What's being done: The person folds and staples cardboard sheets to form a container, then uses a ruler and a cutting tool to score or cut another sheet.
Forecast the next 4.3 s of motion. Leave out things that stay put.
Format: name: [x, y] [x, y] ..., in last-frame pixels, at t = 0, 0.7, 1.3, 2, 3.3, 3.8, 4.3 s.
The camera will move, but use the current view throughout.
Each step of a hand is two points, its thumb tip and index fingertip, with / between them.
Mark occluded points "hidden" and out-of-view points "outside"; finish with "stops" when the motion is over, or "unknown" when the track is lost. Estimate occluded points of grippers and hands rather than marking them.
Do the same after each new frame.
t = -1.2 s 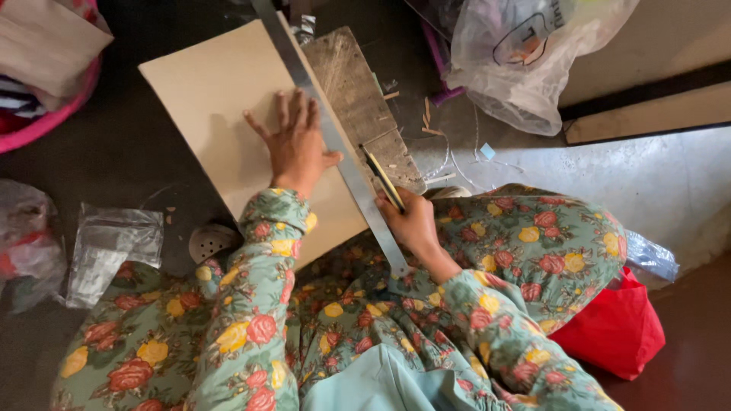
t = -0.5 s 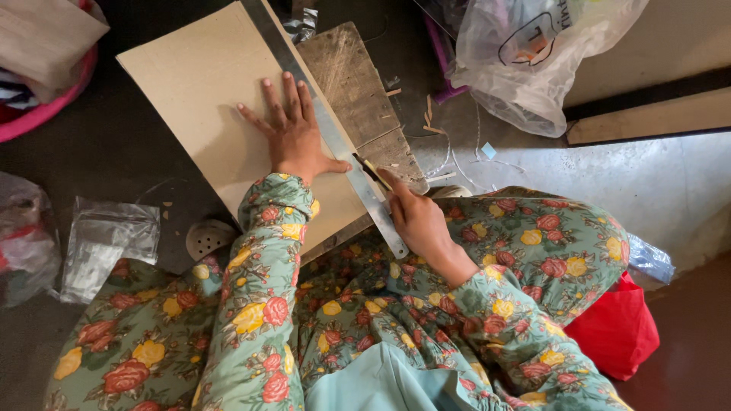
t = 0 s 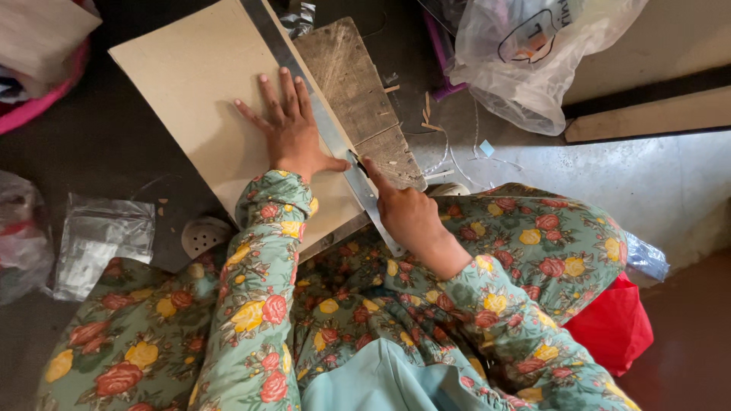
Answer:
yellow utility knife: [369, 176] [392, 217] [417, 232] [367, 172] [409, 235] [370, 177] [369, 178]
right hand: [385, 196]/[368, 158] [409, 245]/[392, 199] [427, 243]/[405, 206] [382, 194]/[367, 153] [419, 250]/[406, 212] [386, 200]/[371, 159] [386, 204]/[373, 165]

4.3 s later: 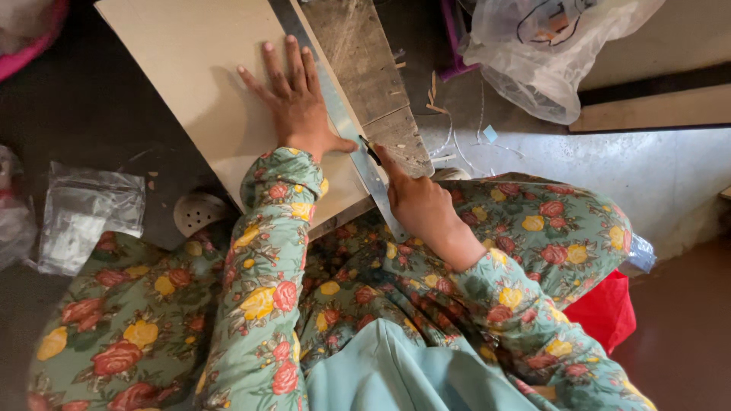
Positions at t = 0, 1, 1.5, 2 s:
tan cardboard sheet: [238, 85] [239, 94] [245, 104] [253, 110]
long steel ruler: [326, 87] [327, 94] [325, 101] [331, 112]
yellow utility knife: [378, 161] [433, 213] [389, 111] [389, 111]
left hand: [360, 151]/[305, 47] [358, 150]/[305, 48] [359, 175]/[313, 86] [360, 195]/[308, 120]
right hand: [394, 189]/[382, 147] [435, 217]/[423, 182] [385, 160]/[386, 136] [366, 163]/[374, 148]

